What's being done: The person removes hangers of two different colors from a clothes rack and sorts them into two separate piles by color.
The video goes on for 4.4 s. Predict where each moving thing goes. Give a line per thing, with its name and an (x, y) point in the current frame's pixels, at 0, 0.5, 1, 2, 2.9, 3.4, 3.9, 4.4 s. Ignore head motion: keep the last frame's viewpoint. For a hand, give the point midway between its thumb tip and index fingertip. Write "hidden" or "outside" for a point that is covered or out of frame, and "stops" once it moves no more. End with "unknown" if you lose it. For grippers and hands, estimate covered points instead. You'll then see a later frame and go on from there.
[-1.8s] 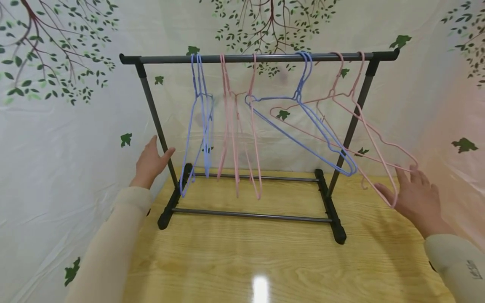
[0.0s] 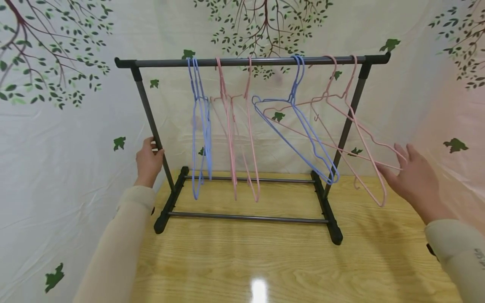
pink clothes hanger: (349, 140) (349, 140) (349, 140) (348, 140) (353, 139) (360, 135) (371, 130) (377, 145)
right hand: (387, 154) (410, 128) (395, 120) (363, 143) (375, 145) (386, 139) (407, 143) (413, 164)

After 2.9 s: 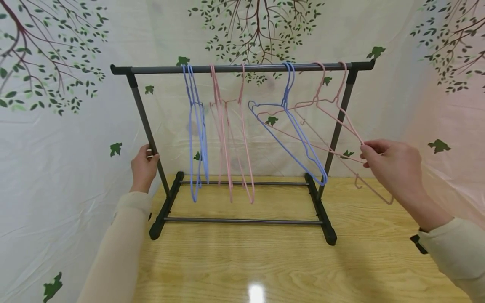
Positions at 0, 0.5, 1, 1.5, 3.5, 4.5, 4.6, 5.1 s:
pink clothes hanger: (343, 141) (349, 137) (359, 132) (364, 146) (419, 198) (381, 231) stops
right hand: (362, 146) (372, 140) (392, 144) (398, 164) (445, 227) (410, 244) (409, 242) (402, 213)

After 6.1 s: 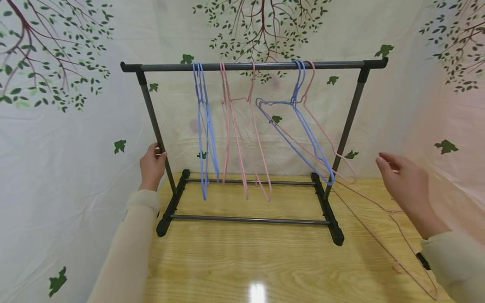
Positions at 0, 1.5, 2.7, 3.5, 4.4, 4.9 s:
pink clothes hanger: (306, 131) (306, 131) (313, 130) (320, 132) (339, 132) (345, 132)
right hand: (381, 157) (328, 135) (331, 136) (338, 139) (358, 133) (365, 138)

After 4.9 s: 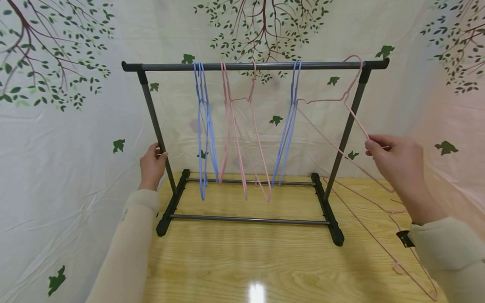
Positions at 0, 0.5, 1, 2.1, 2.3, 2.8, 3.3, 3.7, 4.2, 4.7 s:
pink clothes hanger: (346, 133) (356, 130) (360, 143) (382, 168) (393, 172) (429, 180) (425, 196) (396, 216) (387, 223) (385, 224)
right hand: (367, 139) (376, 139) (379, 159) (409, 192) (420, 196) (461, 210) (451, 219) (423, 227) (409, 231) unknown

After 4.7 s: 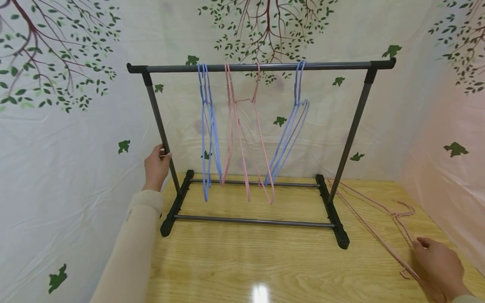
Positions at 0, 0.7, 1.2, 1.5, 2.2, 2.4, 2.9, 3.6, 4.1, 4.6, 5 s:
pink clothes hanger: (255, 141) (255, 141) (255, 141) (255, 141) (255, 141) (255, 141) (255, 141) (261, 138) (265, 137) (271, 137) (277, 137)

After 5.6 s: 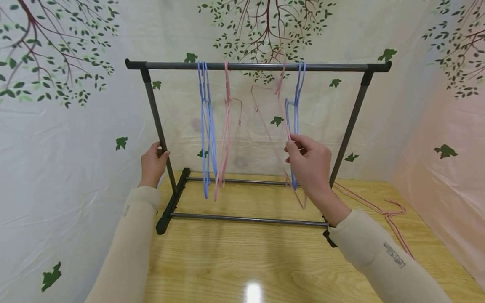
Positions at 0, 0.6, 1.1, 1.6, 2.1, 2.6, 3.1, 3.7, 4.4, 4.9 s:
pink clothes hanger: (280, 135) (287, 145) (297, 151) (311, 155) (331, 151) (364, 149) (408, 149) (437, 159) (401, 192) (382, 219)
right hand: (289, 138) (300, 161) (318, 177) (337, 188) (356, 187) (387, 190) (421, 194) (446, 204) (422, 220) (404, 234)

